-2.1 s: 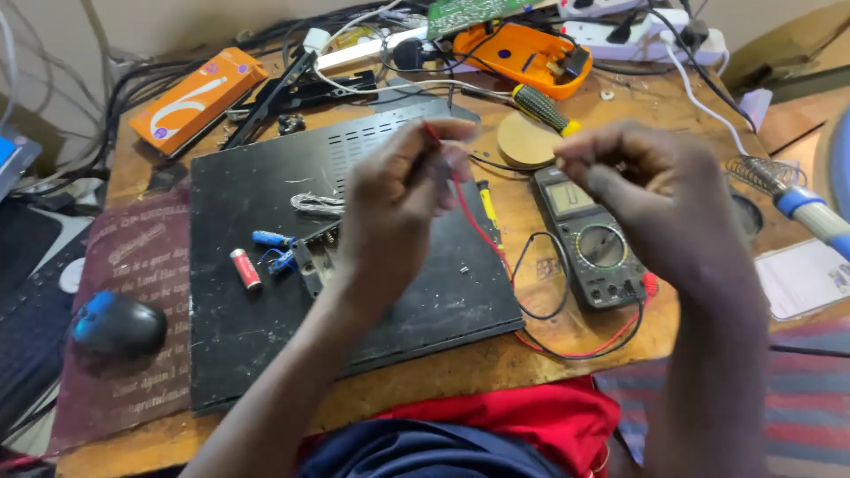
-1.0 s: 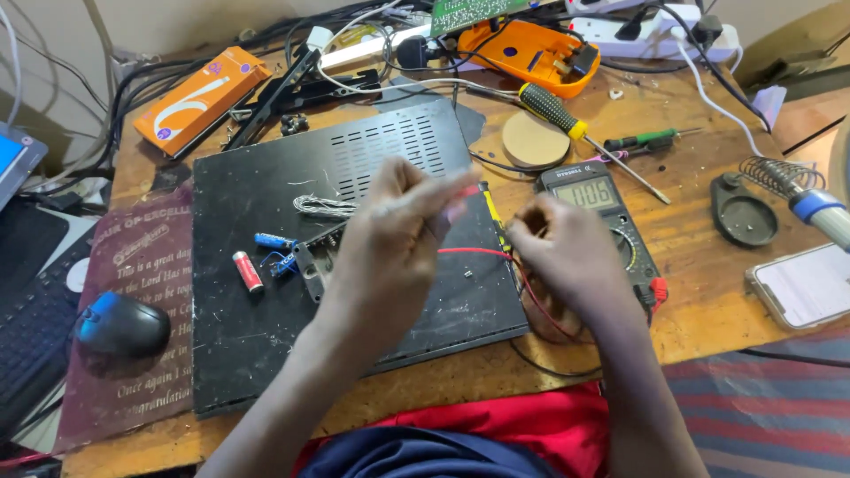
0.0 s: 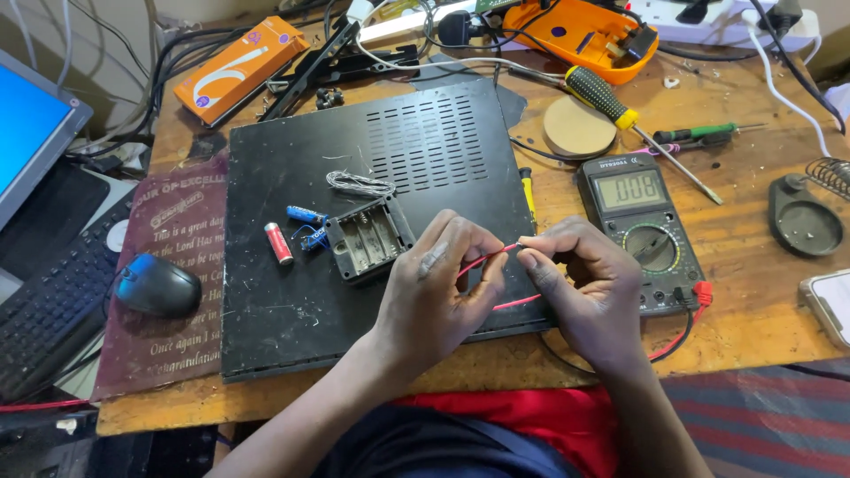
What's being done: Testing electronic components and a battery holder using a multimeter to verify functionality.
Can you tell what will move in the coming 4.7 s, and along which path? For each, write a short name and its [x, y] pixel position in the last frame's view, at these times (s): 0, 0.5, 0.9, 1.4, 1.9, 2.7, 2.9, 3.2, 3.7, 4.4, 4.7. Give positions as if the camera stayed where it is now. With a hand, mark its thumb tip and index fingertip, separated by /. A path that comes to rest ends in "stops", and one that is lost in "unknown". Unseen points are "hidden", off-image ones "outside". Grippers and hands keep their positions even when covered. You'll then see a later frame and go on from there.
red multimeter test lead: [515, 303] [525, 302] [597, 273] [596, 268] [593, 272] [597, 275] [598, 275] [575, 260] [523, 272] [511, 305] [509, 308]
black multimeter test lead: [547, 345] [575, 279] [573, 343] [573, 343] [573, 343] [573, 343] [573, 343] [573, 343] [559, 257] [549, 237] [544, 248]
left hand: [502, 253]/[493, 254] [505, 246]/[499, 250] [614, 230]/[613, 228] [589, 228]/[594, 226] [583, 240]/[597, 228] [588, 249]/[598, 230] [589, 245]/[598, 231] [610, 178]/[600, 180] [536, 197]/[527, 205] [498, 256]/[500, 251] [496, 260]/[499, 255]
right hand: [525, 252]/[526, 251] [632, 228]/[633, 223] [646, 240]/[668, 248] [641, 244]/[668, 210] [650, 249]/[663, 208] [663, 255]/[643, 240] [659, 250]/[644, 224] [634, 237]/[633, 202] [609, 228]/[586, 219] [570, 245]/[587, 208] [550, 222]/[563, 187]

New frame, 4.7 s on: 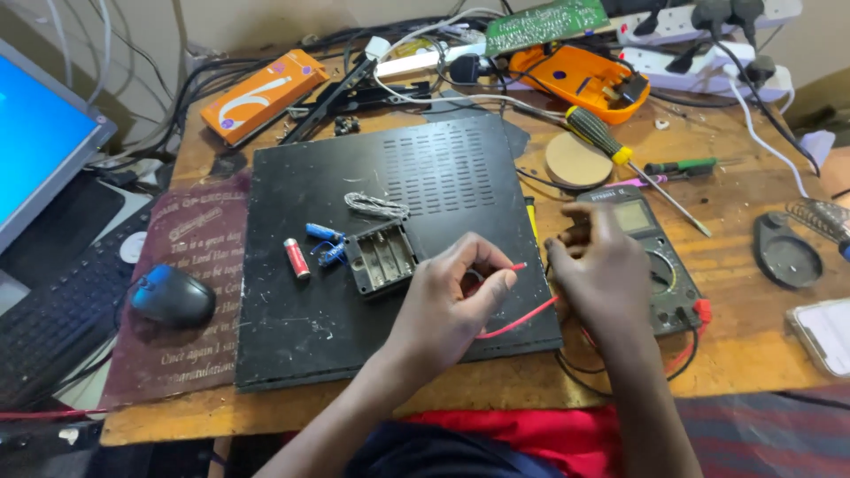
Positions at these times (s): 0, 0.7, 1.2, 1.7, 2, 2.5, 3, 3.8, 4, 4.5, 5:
red multimeter test lead: [518, 321] [507, 338] [508, 336] [514, 337] [513, 336] [511, 337] [510, 337] [511, 338] [514, 339] [531, 357] [532, 359]
black multimeter test lead: [549, 270] [528, 279] [527, 279] [529, 282] [522, 282] [520, 282] [519, 282] [519, 283] [526, 277] [571, 351] [573, 352]
left hand: [507, 276]/[509, 272] [509, 284]/[510, 281] [507, 285]/[507, 282] [485, 291]/[485, 289] [485, 289]/[486, 289] [485, 288]/[486, 289] [487, 290]/[485, 289] [486, 290]/[487, 290] [485, 287]/[486, 283] [507, 289]/[518, 258] [502, 287]/[518, 251]
right hand: [554, 246]/[566, 213] [522, 296]/[531, 281] [527, 291]/[533, 278] [529, 284]/[533, 264] [528, 284]/[539, 269] [526, 285]/[538, 268] [525, 285]/[537, 268] [525, 285]/[537, 263] [528, 281]/[542, 261] [568, 264]/[580, 242] [572, 271]/[574, 250]

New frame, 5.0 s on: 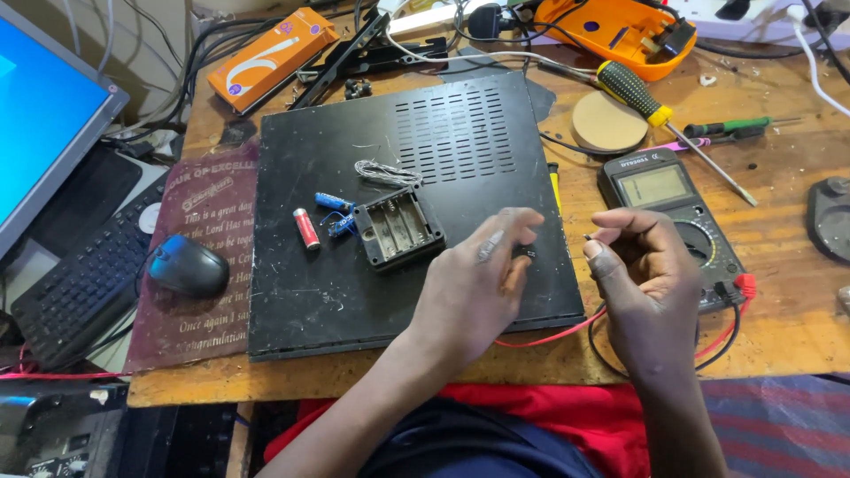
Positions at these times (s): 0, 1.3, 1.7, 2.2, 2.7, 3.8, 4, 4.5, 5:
red multimeter test lead: [547, 339] [544, 402] [544, 405] [548, 406] [497, 316] [558, 352] [555, 356] [549, 366] [541, 378]
black multimeter test lead: [592, 332] [585, 338] [585, 343] [592, 354] [594, 370] [614, 295] [616, 295] [613, 293] [609, 290]
tiny black electronic component: [529, 251] [600, 295] [612, 310] [621, 319] [620, 320] [623, 328] [625, 334] [625, 337] [630, 340]
left hand: [517, 262]/[536, 224] [578, 290]/[558, 245] [592, 307]/[564, 250] [604, 324]/[563, 254] [609, 326]/[552, 255] [615, 344]/[584, 316] [607, 358]/[592, 329] [607, 351]/[593, 346] [617, 361]/[578, 351]
right hand: [595, 245]/[598, 222] [613, 301]/[652, 268] [620, 318]/[679, 292] [634, 331]/[685, 294] [640, 319]/[685, 312] [647, 319]/[635, 318] [652, 322]/[638, 329] [652, 315]/[628, 329] [655, 331]/[637, 334]

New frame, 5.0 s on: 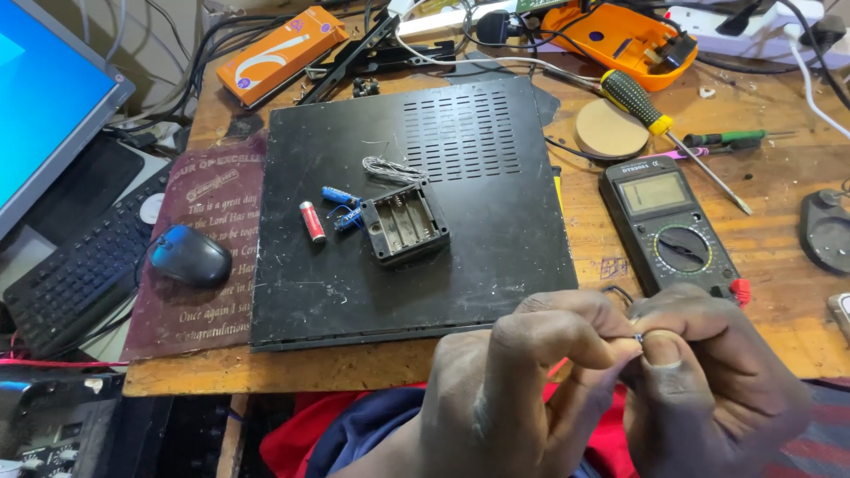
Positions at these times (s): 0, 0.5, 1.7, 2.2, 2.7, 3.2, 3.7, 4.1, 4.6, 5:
red multimeter test lead: [556, 368] hidden [513, 344] [509, 344] [505, 352] [508, 347] [501, 312] [533, 353] [530, 361] [520, 367]
black multimeter test lead: [616, 291] [613, 290] [611, 299] [606, 296] [609, 300] [608, 299] [606, 297] [570, 357] hidden hidden
tiny black electronic component: [639, 337] [636, 339] [632, 338] [622, 335] [628, 352] [621, 346] [606, 315] [568, 263] [555, 264] [560, 266]
left hand: [630, 353]/[594, 342] [626, 346]/[593, 350] [616, 343]/[558, 314] [614, 345]/[569, 319] [599, 345]/[567, 311] [594, 340]/[563, 301] [589, 313]/[552, 276] [552, 262]/[523, 233] [544, 278]/[526, 252] [541, 269]/[534, 254]
right hand: [661, 331]/[642, 335] [659, 335]/[640, 334] [647, 337]/[627, 346] [631, 331]/[634, 327] [639, 346]/[654, 333] [626, 340]/[648, 329] [604, 308]/[633, 298] [584, 256]/[593, 264] [558, 254]/[576, 272] [556, 254]/[586, 267]

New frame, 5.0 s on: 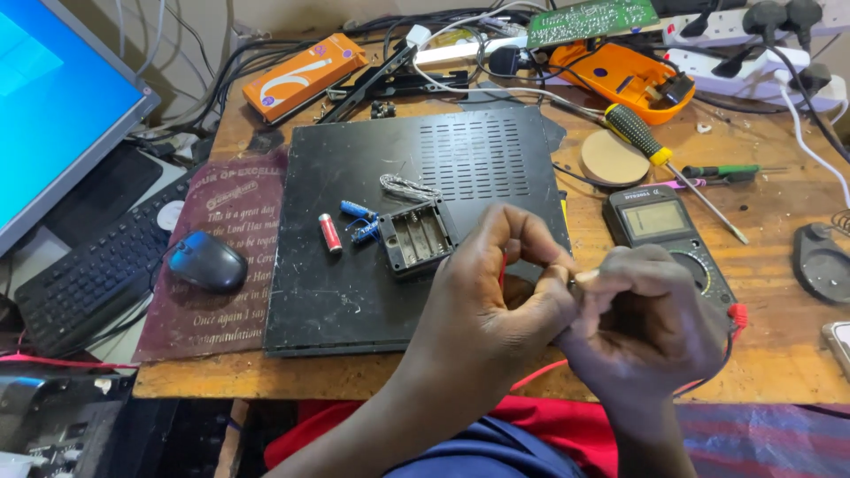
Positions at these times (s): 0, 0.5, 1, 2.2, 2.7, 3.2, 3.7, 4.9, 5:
red multimeter test lead: [537, 374] [507, 296] [542, 369] [499, 340] [506, 347] [513, 353] [521, 349] stops
black multimeter test lead: hidden hidden hidden [568, 318] [560, 308] [555, 341] [571, 321] [555, 338] [555, 338]
tiny black electronic component: [574, 281] [596, 316] [566, 271] hidden hidden [515, 235] stops
left hand: [558, 283]/[552, 269] [576, 320]/[577, 313] [558, 286]/[547, 270] [481, 255]/[484, 230] [487, 250]/[518, 238] [495, 246]/[499, 237] [500, 230]/[502, 241] [490, 241]/[504, 239] [490, 242]/[504, 240]
right hand: [570, 271]/[598, 283] [598, 307]/[626, 312] [560, 264]/[590, 277] [542, 222]/[538, 224] [553, 225]/[559, 191] [542, 281]/[553, 254] [569, 249]/[577, 248] [538, 245]/[534, 235] [539, 245]/[533, 235]

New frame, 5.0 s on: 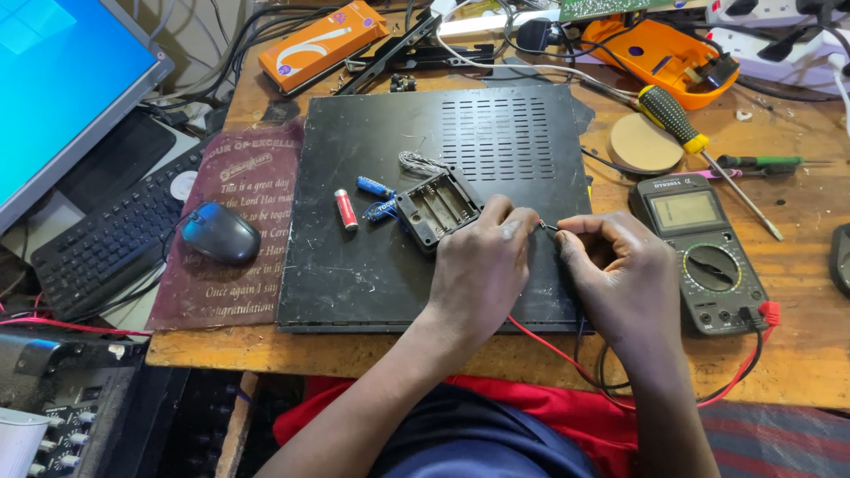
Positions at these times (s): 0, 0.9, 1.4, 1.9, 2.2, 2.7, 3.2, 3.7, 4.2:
red multimeter test lead: [545, 344] [544, 345] [544, 344] [545, 344] [548, 344] [551, 343] [547, 341] [558, 321] [579, 307]
black multimeter test lead: [579, 335] [578, 335] [579, 335] [580, 335] [583, 335] [606, 355] [617, 352] [633, 339] [653, 370]
left hand: [515, 231]/[531, 230] [515, 232]/[530, 227] [514, 233]/[530, 229] [515, 229]/[531, 226] [526, 227]/[538, 202] [574, 213]/[576, 215] [582, 218]/[591, 228] [571, 214]/[587, 219] [590, 198]/[599, 184]
right hand: [567, 238]/[562, 227] [564, 237]/[559, 227] [565, 238]/[559, 228] [565, 235]/[560, 225] [599, 221]/[591, 196] [590, 229]/[588, 204] [594, 232]/[598, 228] [656, 206]/[658, 191] [596, 236]/[596, 195]

